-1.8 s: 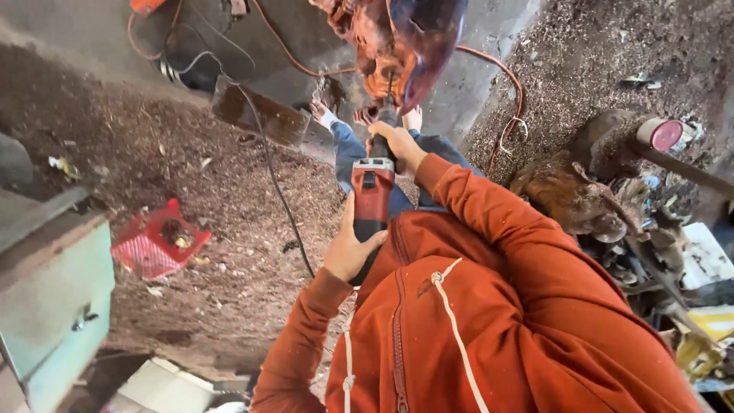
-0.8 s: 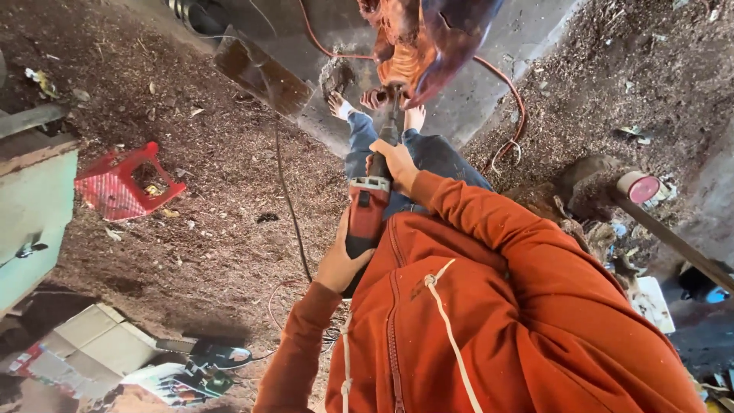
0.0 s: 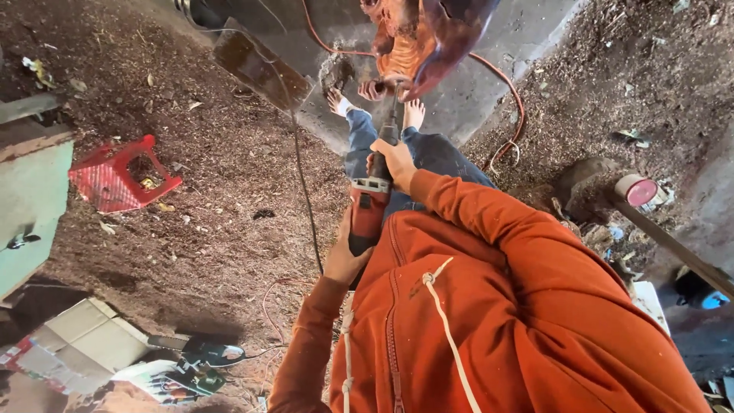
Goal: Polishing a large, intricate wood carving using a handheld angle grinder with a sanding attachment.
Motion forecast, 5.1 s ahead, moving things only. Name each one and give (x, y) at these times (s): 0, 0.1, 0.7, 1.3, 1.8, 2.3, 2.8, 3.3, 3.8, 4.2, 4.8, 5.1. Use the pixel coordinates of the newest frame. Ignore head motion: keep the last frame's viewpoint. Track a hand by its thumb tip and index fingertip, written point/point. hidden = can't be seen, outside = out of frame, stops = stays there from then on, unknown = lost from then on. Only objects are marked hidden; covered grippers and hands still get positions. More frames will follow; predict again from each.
red and black grinder with sanding disc: (372, 187) (366, 187) (321, 110) (339, 59) (362, 54) (368, 52) (371, 54) (360, 52) (363, 54) (352, 61) (360, 27) (337, 26)
left hand: (376, 243)/(348, 203) (374, 244)/(345, 204) (265, 166)/(292, 97) (271, 90)/(317, 24) (288, 105)/(331, 27) (331, 129)/(332, 52) (343, 131)/(336, 56) (338, 130)/(329, 52) (334, 133)/(329, 56) (328, 137)/(319, 58) (341, 89)/(336, 35) (319, 103)/(302, 22)
right hand: (370, 144)/(376, 145) (367, 144)/(373, 145) (353, 87)/(345, 97) (370, 46)/(359, 57) (398, 30)/(389, 35) (402, 4)/(396, 15) outside/(399, 10) outside/(386, 5) (396, 0)/(396, 11) outside/(387, 9) outside outside

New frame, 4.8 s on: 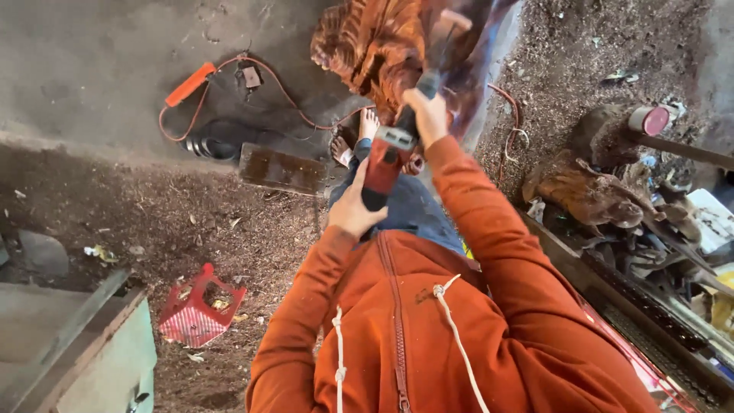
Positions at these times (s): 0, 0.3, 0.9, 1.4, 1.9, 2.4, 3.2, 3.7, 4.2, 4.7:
red and black grinder with sanding disc: (393, 142) (376, 146) (341, 155) (308, 148) (321, 156) (333, 160) (446, 173) (530, 166) (549, 161) (541, 173)
glossy reddish wood carving with smooth curved lobes: (415, 52) (415, 52) (415, 52) (455, 72) (432, 76) (444, 63) (443, 28) stops
left hand: (394, 192)/(379, 156) (381, 208)/(352, 155) (348, 216)/(319, 166) (324, 215)/(287, 170) (344, 222)/(302, 177) (357, 225)/(317, 182) (466, 222)/(442, 158) (521, 220)/(520, 167) (538, 214)/(534, 166) (539, 227)/(531, 176)
right hand: (407, 94)/(411, 99) (388, 93)/(395, 97) (379, 115)/(386, 118) (497, 161)/(461, 157) (457, 161)/(441, 156) (521, 136)/(489, 141) (523, 155)/(521, 153) (541, 138)/(533, 140) (554, 138)/(546, 142) (544, 150)/(537, 154)

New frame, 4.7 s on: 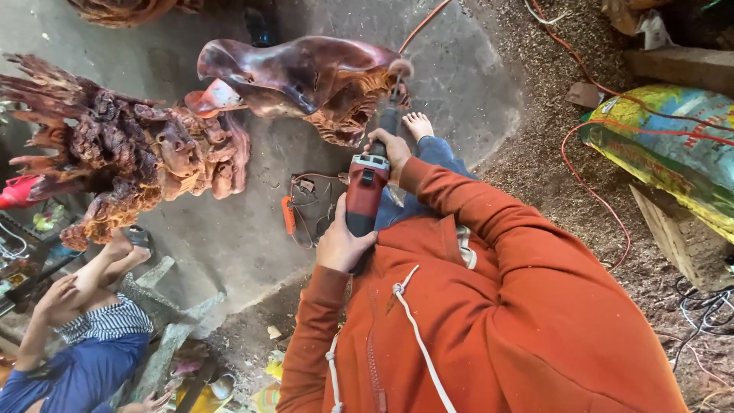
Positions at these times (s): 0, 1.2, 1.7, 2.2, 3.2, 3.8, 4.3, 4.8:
red and black grinder with sanding disc: (369, 168) (367, 162) (348, 167) (323, 170) (185, 237) (155, 197) (135, 210) (104, 166)
left hand: (378, 233)/(347, 193) (378, 227)/(344, 188) (369, 230)/(330, 195) (346, 230)/(308, 199) (194, 291)/(169, 253) (145, 251)/(136, 224) (116, 266)/(111, 236) (84, 235)/(70, 194)
right hand: (370, 134)/(372, 141) (365, 128)/(367, 134) (343, 133)/(346, 136) (316, 137)/(321, 140) (183, 198)/(192, 196) (159, 168)/(176, 164) (141, 175)/(163, 173) (118, 140)/(145, 139)

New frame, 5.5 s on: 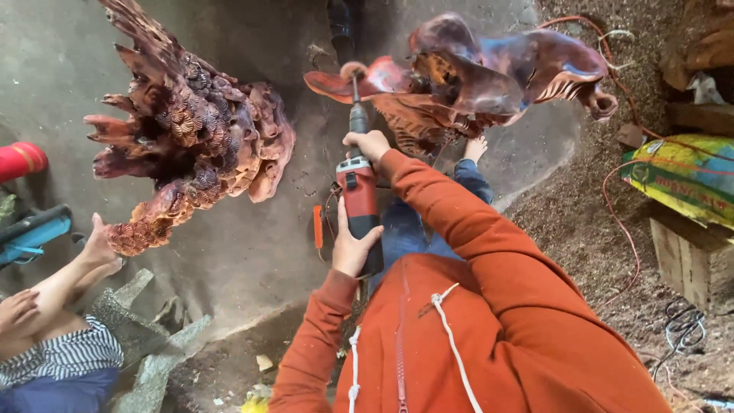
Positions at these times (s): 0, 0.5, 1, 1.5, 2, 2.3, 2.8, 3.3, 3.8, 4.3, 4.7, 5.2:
red and black grinder with sanding disc: (356, 171) (364, 194) (366, 210) (366, 217) (378, 225) (381, 217) (342, 207) (321, 178) (331, 194) (336, 194) (317, 180) (298, 172)
left hand: (384, 222)/(343, 191) (387, 246)/(349, 214) (396, 255)/(354, 228) (407, 255)/(363, 239) (418, 258)/(374, 244) (420, 258)/(377, 238) (375, 242)/(336, 224) (351, 219)/(316, 200) (362, 231)/(329, 211) (366, 235)/(335, 211) (346, 214)/(313, 197) (323, 211)/(294, 189)
right hand: (349, 140)/(354, 143) (357, 161)/(362, 162) (354, 178)/(361, 177) (346, 192)/(354, 187) (356, 199)/(362, 192) (360, 193)/(368, 186) (324, 180)/(330, 176) (306, 157)/(313, 154) (310, 167)/(326, 154) (318, 166)/(323, 160) (301, 156)/(310, 150) (284, 145)/(293, 144)

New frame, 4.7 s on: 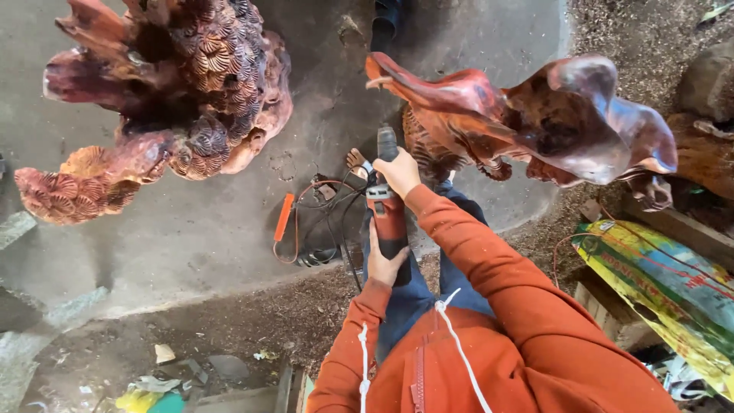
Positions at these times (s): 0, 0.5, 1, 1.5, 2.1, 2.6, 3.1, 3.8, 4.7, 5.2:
red and black grinder with sanding disc: (384, 197) (372, 184) (368, 178) (414, 176) (435, 191) (419, 195) (443, 196) (442, 205) (424, 184) (415, 178)
left hand: (412, 245)/(371, 213) (391, 236)/(357, 199) (400, 219)/(359, 195) (454, 210)/(411, 195) (483, 216)/(437, 208) (462, 221)/(417, 209) (482, 227)/(440, 210) (482, 236)/(438, 219) (459, 214)/(420, 200) (454, 200)/(416, 192)
right hand: (376, 166)/(383, 160) (369, 149)/(373, 149) (353, 148)/(363, 143) (395, 153)/(407, 145) (413, 176)/(419, 163) (399, 173)/(403, 166) (421, 176)/(428, 168) (421, 185)/(426, 181) (407, 164)/(412, 158) (391, 163)/(397, 154)

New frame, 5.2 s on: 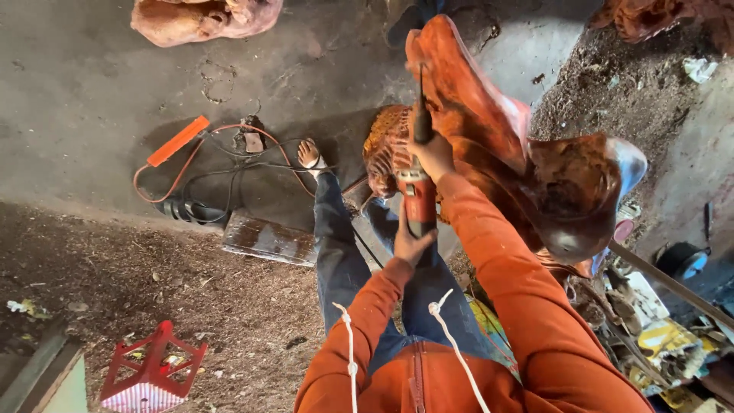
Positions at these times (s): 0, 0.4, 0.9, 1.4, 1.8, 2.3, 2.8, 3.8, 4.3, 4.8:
red and black grinder with sanding disc: (417, 180) (411, 159) (409, 155) (409, 178) (414, 189) (409, 188) (414, 186) (439, 223) (448, 230) (488, 235)
left hand: (445, 228)/(405, 193) (441, 208)/(401, 175) (436, 203)/(398, 171) (434, 223)/(397, 191) (437, 237)/(401, 201) (426, 234)/(397, 197) (426, 235)/(400, 196) (433, 291)/(397, 230) (440, 294)/(407, 233) (482, 311)/(458, 239)
right hand: (404, 148)/(413, 143) (400, 130)/(409, 127) (395, 124)/(410, 121) (396, 148)/(407, 143) (409, 156)/(418, 151) (403, 155)/(414, 156) (416, 151)/(421, 155) (460, 189)/(466, 174) (473, 197)/(477, 181) (516, 188)/(507, 187)

